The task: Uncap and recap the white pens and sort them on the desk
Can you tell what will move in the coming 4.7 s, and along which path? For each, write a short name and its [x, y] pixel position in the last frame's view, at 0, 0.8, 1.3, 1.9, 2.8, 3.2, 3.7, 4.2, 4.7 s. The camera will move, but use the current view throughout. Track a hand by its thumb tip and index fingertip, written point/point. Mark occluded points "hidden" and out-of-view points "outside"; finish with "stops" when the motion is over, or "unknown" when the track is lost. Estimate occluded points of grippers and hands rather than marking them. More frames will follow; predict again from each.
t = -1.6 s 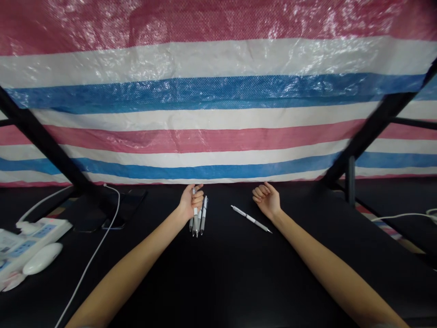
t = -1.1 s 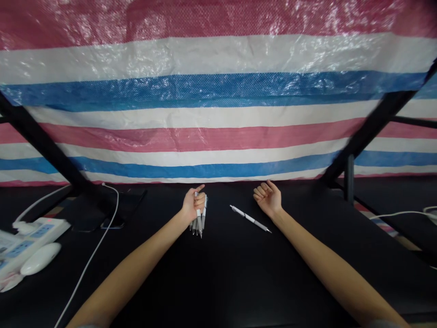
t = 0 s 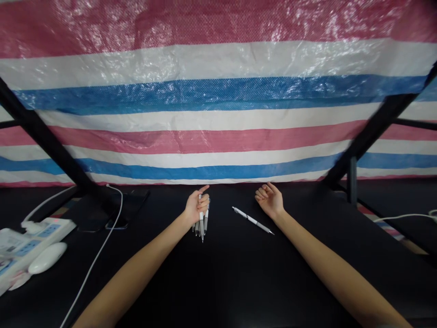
white pen with grey grip: [253, 220] [253, 220] [253, 220] [253, 220] [253, 220] [253, 220] [253, 220] [253, 219] [233, 208]
left hand: [205, 192]/[209, 187] [206, 193]/[209, 186] [208, 186]/[212, 188] [215, 203]/[214, 190] [213, 203]/[215, 199] [213, 203]/[214, 201] [213, 203]/[214, 201] [213, 203]/[214, 201] [219, 206]/[220, 199]
right hand: [266, 182]/[268, 189] [266, 182]/[268, 189] [266, 182]/[268, 188] [265, 182]/[267, 188] [248, 195]/[260, 201] [250, 211]/[263, 211] [258, 210]/[267, 208] [248, 223]/[255, 220] [233, 209]/[234, 210]

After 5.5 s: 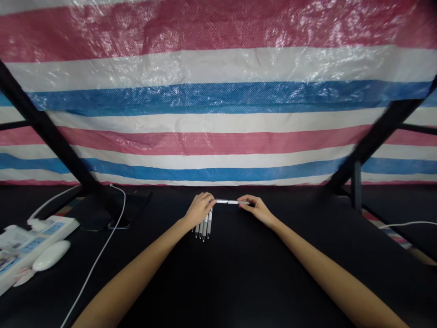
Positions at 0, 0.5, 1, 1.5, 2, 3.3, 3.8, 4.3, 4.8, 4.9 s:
white pen with grey grip: [232, 202] [232, 205] [232, 207] [231, 207] [230, 209] [228, 215] [219, 206] stops
left hand: [216, 200]/[216, 204] [220, 205]/[219, 206] [220, 206]/[218, 208] [221, 206]/[219, 208] [224, 216]/[225, 208] [219, 209]/[219, 208] [210, 203]/[209, 204] [205, 200]/[202, 215] [197, 198]/[198, 213] [196, 199]/[197, 213]
right hand: [239, 204]/[237, 202] [239, 207]/[238, 205] [238, 210]/[239, 208] [238, 211]/[238, 208] [237, 211]/[238, 209] [235, 215]/[234, 215] [228, 205]/[227, 204] [227, 211]/[225, 208] [229, 209]/[228, 209] [229, 209]/[230, 209]

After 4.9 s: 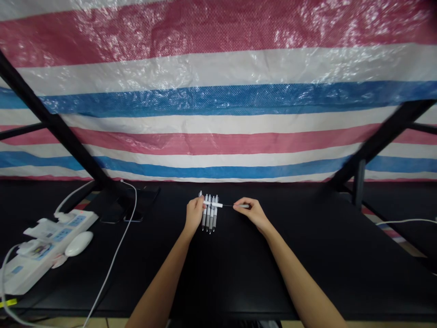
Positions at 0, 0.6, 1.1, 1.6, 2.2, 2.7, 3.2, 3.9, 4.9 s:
left hand: [202, 196]/[203, 209] [195, 197]/[196, 207] [196, 197]/[196, 207] [198, 197]/[198, 208] [205, 196]/[206, 210] [210, 195]/[207, 210] [213, 198]/[211, 208] [216, 208]/[220, 203] [210, 201]/[212, 201]
right hand: [234, 206]/[234, 206] [240, 202]/[241, 203] [242, 200]/[244, 203] [241, 201]/[242, 203] [233, 208]/[230, 205] [233, 207]/[231, 204] [234, 205]/[230, 203] [237, 198]/[235, 210] [237, 199]/[238, 208]

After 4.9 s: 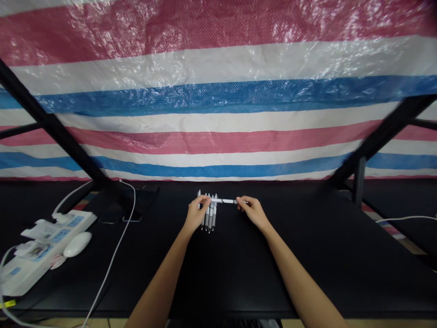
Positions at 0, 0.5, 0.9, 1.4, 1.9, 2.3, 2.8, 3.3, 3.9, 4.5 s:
white pen with grey grip: [228, 201] [230, 199] [227, 202] [228, 202] [222, 202] [220, 203] [195, 217] [203, 217] [205, 206] [203, 205]
left hand: [209, 200]/[211, 200] [207, 200]/[208, 193] [210, 199]/[209, 208] [211, 199]/[212, 200] [208, 195]/[206, 197] [206, 193]/[205, 197] [189, 191]/[193, 198] [203, 191]/[200, 197] [205, 179]/[205, 184] [203, 181]/[202, 185]
right hand: [237, 198]/[237, 207] [239, 195]/[238, 205] [236, 199]/[235, 202] [236, 198]/[236, 209] [229, 204]/[231, 214] [229, 203]/[228, 216] [247, 189]/[237, 200] [254, 189]/[245, 197] stops

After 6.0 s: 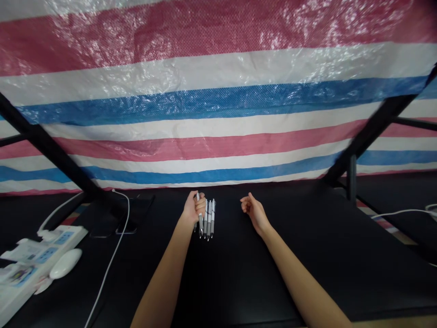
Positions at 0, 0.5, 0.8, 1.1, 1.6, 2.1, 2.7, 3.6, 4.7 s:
bunch of white and grey pens: [206, 220] [206, 220] [206, 220] [206, 220] [206, 218] [214, 219] [240, 219] stops
left hand: [200, 191]/[198, 196] [201, 190]/[203, 195] [206, 199]/[201, 189] [208, 205]/[207, 191] [208, 209]/[202, 198] [222, 212]/[215, 201] [247, 212]/[240, 200] [200, 209]/[198, 203] [199, 209]/[199, 203]
right hand: [249, 192]/[241, 201] [249, 192]/[241, 201] [247, 193]/[240, 201] [247, 193]/[239, 202] [245, 194]/[239, 203] [242, 197]/[238, 197] [245, 201]/[243, 196] [249, 199]/[247, 198] [244, 202]/[243, 200]

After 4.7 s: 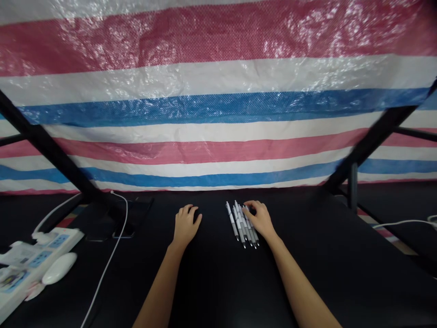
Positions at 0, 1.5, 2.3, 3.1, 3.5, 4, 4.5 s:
right hand: [245, 208]/[244, 206] [236, 213]/[236, 213] [234, 224]/[228, 210] [234, 224]/[231, 213] [232, 224]/[232, 214] [233, 220]/[231, 213] [233, 220]/[231, 212]

